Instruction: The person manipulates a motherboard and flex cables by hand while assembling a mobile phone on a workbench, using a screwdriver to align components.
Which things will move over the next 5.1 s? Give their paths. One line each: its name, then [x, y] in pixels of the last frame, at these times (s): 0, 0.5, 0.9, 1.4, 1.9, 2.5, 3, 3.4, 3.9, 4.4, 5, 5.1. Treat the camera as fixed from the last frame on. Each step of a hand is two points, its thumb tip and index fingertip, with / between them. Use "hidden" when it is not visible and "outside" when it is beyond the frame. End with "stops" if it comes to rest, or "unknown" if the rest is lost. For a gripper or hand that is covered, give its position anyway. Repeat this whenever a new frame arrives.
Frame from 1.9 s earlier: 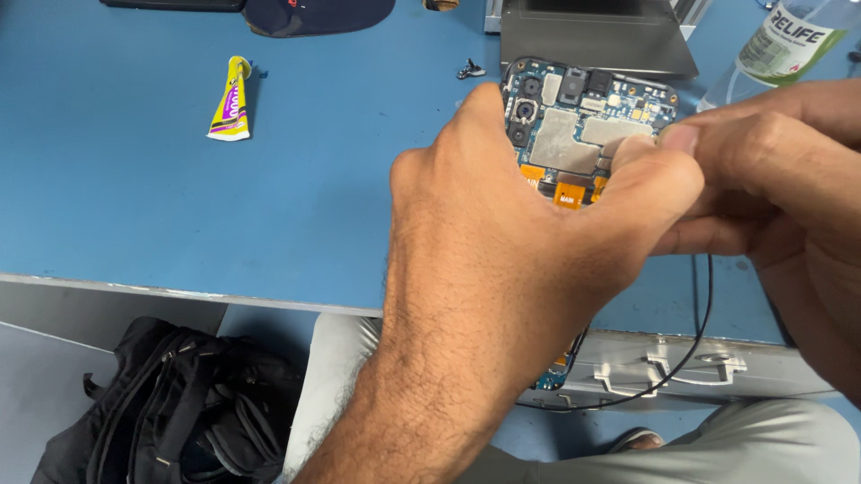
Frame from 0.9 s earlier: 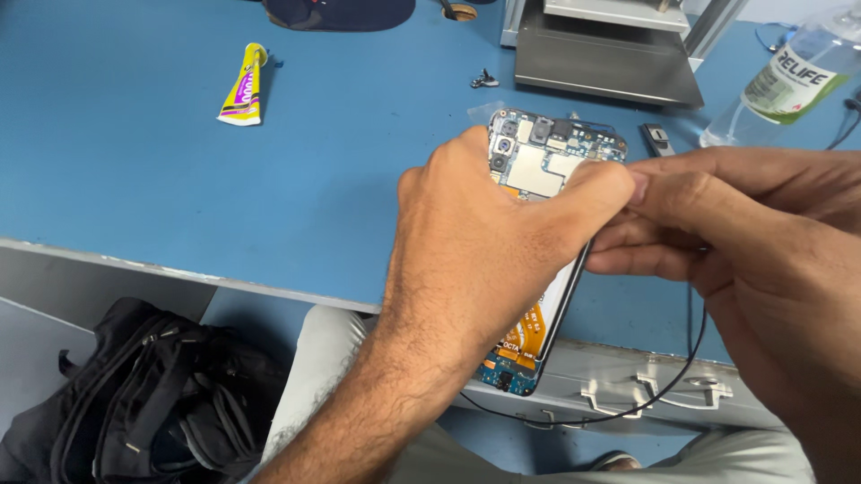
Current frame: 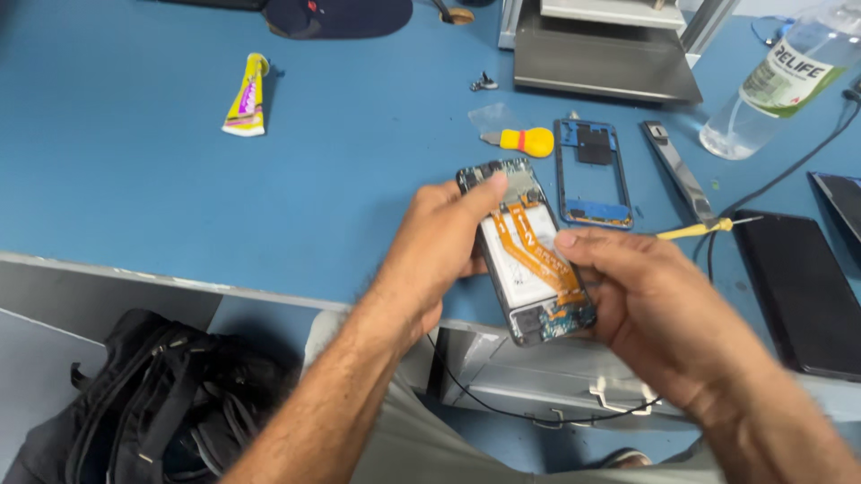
opened smartphone with orange flex cables: [526, 251] [526, 255] [528, 230] [518, 253] [519, 263] [520, 265] [504, 250] [507, 250] [508, 245] [509, 240] [523, 249] [528, 242]
left hand: [500, 178]/[520, 201] [496, 185]/[518, 203] [504, 180]/[523, 173] [497, 230]/[484, 157] [504, 260]/[486, 164] [498, 258]/[498, 170] [486, 211]/[475, 156] [487, 209]/[481, 155] [481, 195]/[480, 155] [479, 190]/[482, 153] [511, 212]/[509, 180] [518, 213]/[506, 166]
right hand: [570, 239]/[540, 249] [586, 229]/[539, 243] [597, 206]/[554, 211] [580, 241]/[543, 238] [579, 264]/[552, 241] [579, 267]/[549, 243] [568, 292]/[537, 236] [558, 293]/[538, 239] [552, 296]/[541, 242] [560, 299]/[546, 238] [560, 186]/[563, 182] [534, 181]/[532, 176]

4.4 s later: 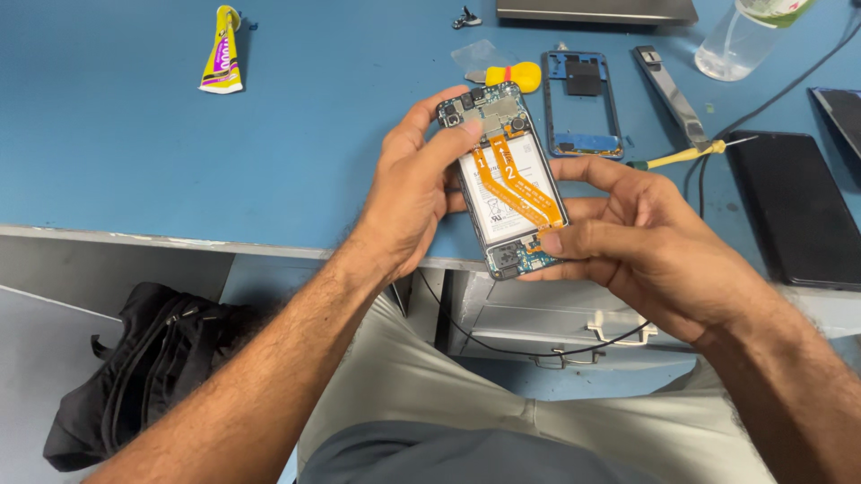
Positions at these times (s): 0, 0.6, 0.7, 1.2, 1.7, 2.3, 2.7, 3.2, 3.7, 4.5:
opened smartphone with orange flex cables: [503, 181] [518, 189] [522, 180] [515, 183] [518, 178] [522, 193] [518, 188] [516, 182] [518, 181] [476, 173]
left hand: [468, 129]/[471, 94] [502, 149]/[500, 119] [509, 148]/[496, 104] [508, 142]/[468, 69] [508, 145]/[459, 74] [510, 150]/[482, 121] [509, 149]/[488, 120] [510, 143]/[486, 98] [511, 149]/[456, 77] [444, 135]/[438, 113]
right hand: [558, 235]/[542, 178] [551, 114]/[555, 111] [523, 111]/[522, 107] [504, 101]/[505, 93] [503, 95]/[507, 88] [493, 110]/[514, 120] [481, 107]/[505, 117] [493, 111]/[494, 121] [489, 102]/[486, 123] [546, 113]/[556, 142]

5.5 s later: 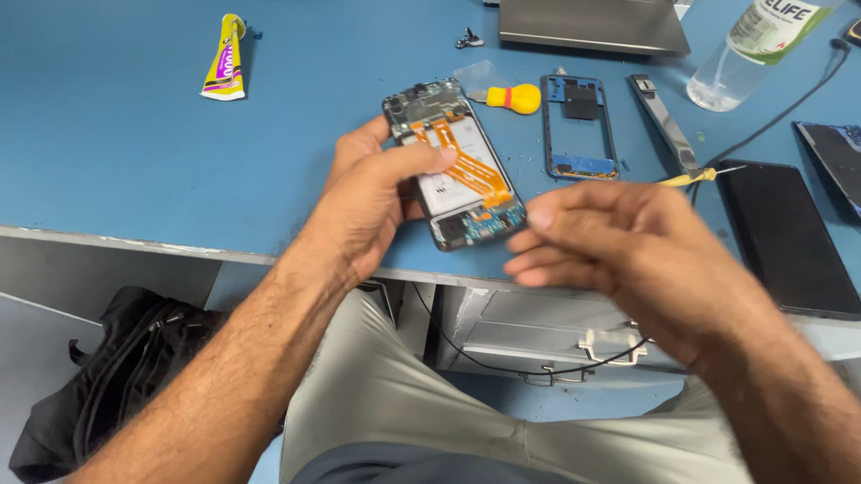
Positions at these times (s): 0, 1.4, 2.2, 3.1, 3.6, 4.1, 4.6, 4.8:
opened smartphone with orange flex cables: [453, 164] [437, 170] [521, 185] [521, 185] [537, 178] [549, 190] [548, 188] [556, 190]
thin yellow screwdriver with green cap: [681, 180] [676, 144] [675, 106] [670, 76] [659, 65] [623, 40] [590, 16] [582, 22]
left hand: [448, 152]/[450, 119] [446, 134]/[415, 80] [549, 152]/[557, 143] [564, 158]/[562, 158] [541, 105]/[569, 137] [521, 135]/[498, 110] [533, 129]/[512, 73] [543, 115]/[523, 72]
right hand: [551, 217]/[534, 222] [664, 127]/[711, 106] [698, 80]/[743, 46] [696, 42]/[687, 15] [697, 25]/[666, 45] unknown

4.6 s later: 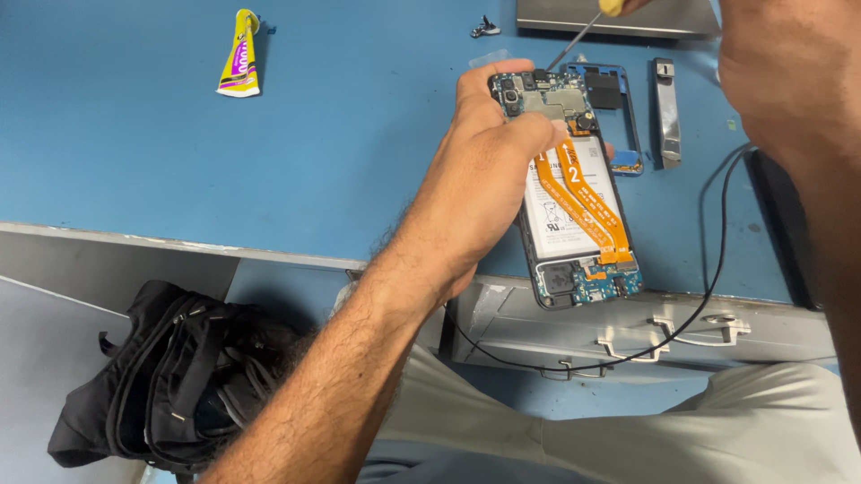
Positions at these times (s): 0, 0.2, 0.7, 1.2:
thin yellow screwdriver with green cap: [609, 5] [600, 11] [644, 10] [685, 25]
left hand: [548, 127]/[526, 67] [559, 111]/[536, 66] [554, 109]/[530, 68] [556, 150]/[532, 71]
right hand: [714, 13]/[665, 16] [745, 8]/[695, 13] [743, 11]/[695, 20] [696, 26]/[657, 38]

